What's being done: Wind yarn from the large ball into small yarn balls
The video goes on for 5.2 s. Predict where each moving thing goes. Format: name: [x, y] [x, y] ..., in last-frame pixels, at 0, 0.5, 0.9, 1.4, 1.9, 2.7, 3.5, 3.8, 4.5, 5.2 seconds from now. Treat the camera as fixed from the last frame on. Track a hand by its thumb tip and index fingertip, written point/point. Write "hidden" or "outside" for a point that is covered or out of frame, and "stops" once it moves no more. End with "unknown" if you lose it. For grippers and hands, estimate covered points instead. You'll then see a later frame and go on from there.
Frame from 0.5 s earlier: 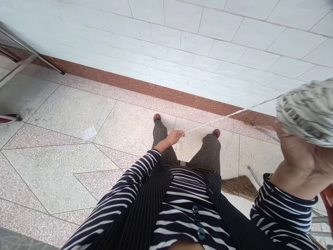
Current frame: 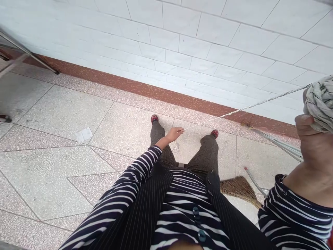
white speckled yarn ball: hidden [295, 101] [222, 113] [255, 114] [224, 122] [213, 121] [205, 142] [215, 129] [203, 133] [205, 142]
left hand: [182, 131]/[184, 132] [181, 131]/[185, 129] [208, 116]/[212, 121] [180, 133]/[180, 138] [203, 121]/[206, 117] [193, 141]/[189, 148] [191, 130]/[190, 134] [189, 133]/[188, 138] [195, 135]/[193, 140] [192, 131]/[193, 132]

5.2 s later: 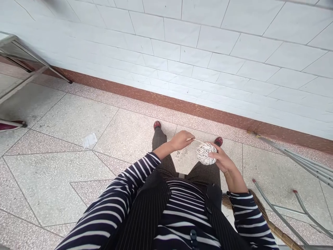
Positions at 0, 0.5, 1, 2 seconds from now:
white speckled yarn ball: [207, 153] [217, 154] [241, 154] [233, 154]
left hand: [193, 140]/[195, 141] [199, 154]/[202, 151] [181, 141]/[183, 146] [191, 143]/[190, 148]
right hand: [207, 154]/[203, 144] [222, 154]/[210, 141] [253, 155]/[239, 137] [247, 158]/[238, 134]

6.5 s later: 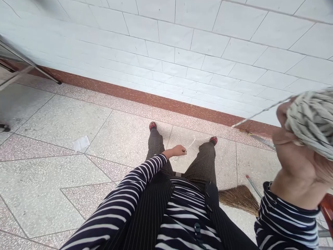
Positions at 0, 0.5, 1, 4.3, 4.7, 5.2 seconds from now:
white speckled yarn ball: hidden hidden [237, 126] [312, 171] [252, 155] [205, 147]
left hand: [185, 154]/[185, 155] [182, 149]/[181, 154] [189, 133]/[192, 133] unknown

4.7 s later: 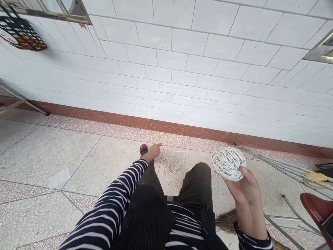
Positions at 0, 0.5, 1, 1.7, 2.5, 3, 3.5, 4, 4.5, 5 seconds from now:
white speckled yarn ball: [229, 163] [192, 162] [202, 148] [185, 176] [195, 160] [209, 158] [191, 158] [185, 179] [190, 173] [191, 176]
left hand: [168, 148]/[167, 149] [188, 160]/[191, 164] [178, 174]/[178, 179] [176, 160]/[177, 163] [172, 167]/[172, 169] [173, 169]/[172, 174] [174, 168]/[174, 171] [175, 162]/[177, 163] [174, 167]/[174, 168] [173, 179]/[172, 182]
right hand: [237, 165]/[233, 151] [196, 160]/[193, 153] [199, 151]/[204, 140] [191, 179]/[185, 162] [198, 164]/[198, 148] [211, 163]/[214, 147] [189, 155]/[189, 150] [192, 183]/[185, 163] [197, 176]/[190, 160] [199, 180]/[190, 161]

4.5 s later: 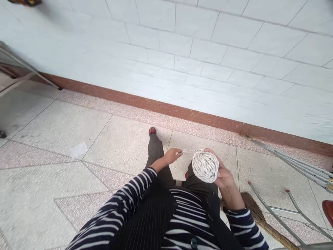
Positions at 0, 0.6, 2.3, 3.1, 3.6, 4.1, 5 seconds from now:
white speckled yarn ball: [206, 166] [207, 169] [280, 162] [219, 156] [262, 152] [239, 151] [212, 150]
left hand: [183, 153]/[183, 153] [181, 164]/[179, 166] [173, 118]/[174, 120] [206, 149]/[209, 141] [176, 153]/[175, 156] [187, 160]/[188, 155] [176, 155]/[173, 162]
right hand: [214, 170]/[205, 151] [216, 176]/[206, 153] [313, 179]/[281, 141] [230, 148]/[221, 139] [279, 163]/[274, 139] unknown

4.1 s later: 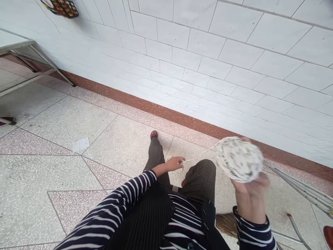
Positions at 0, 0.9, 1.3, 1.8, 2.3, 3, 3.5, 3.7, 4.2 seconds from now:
white speckled yarn ball: [238, 161] [211, 158] [213, 145] [192, 165] [215, 163] [191, 167] [202, 166] [207, 165] [217, 167]
left hand: [186, 167]/[187, 162] [175, 161]/[172, 167] [185, 176]/[178, 181] [191, 155]/[189, 158] [187, 159]/[186, 164] [191, 156]/[189, 159] [190, 155]/[191, 154] [187, 154]/[189, 152] [191, 165]/[191, 160]

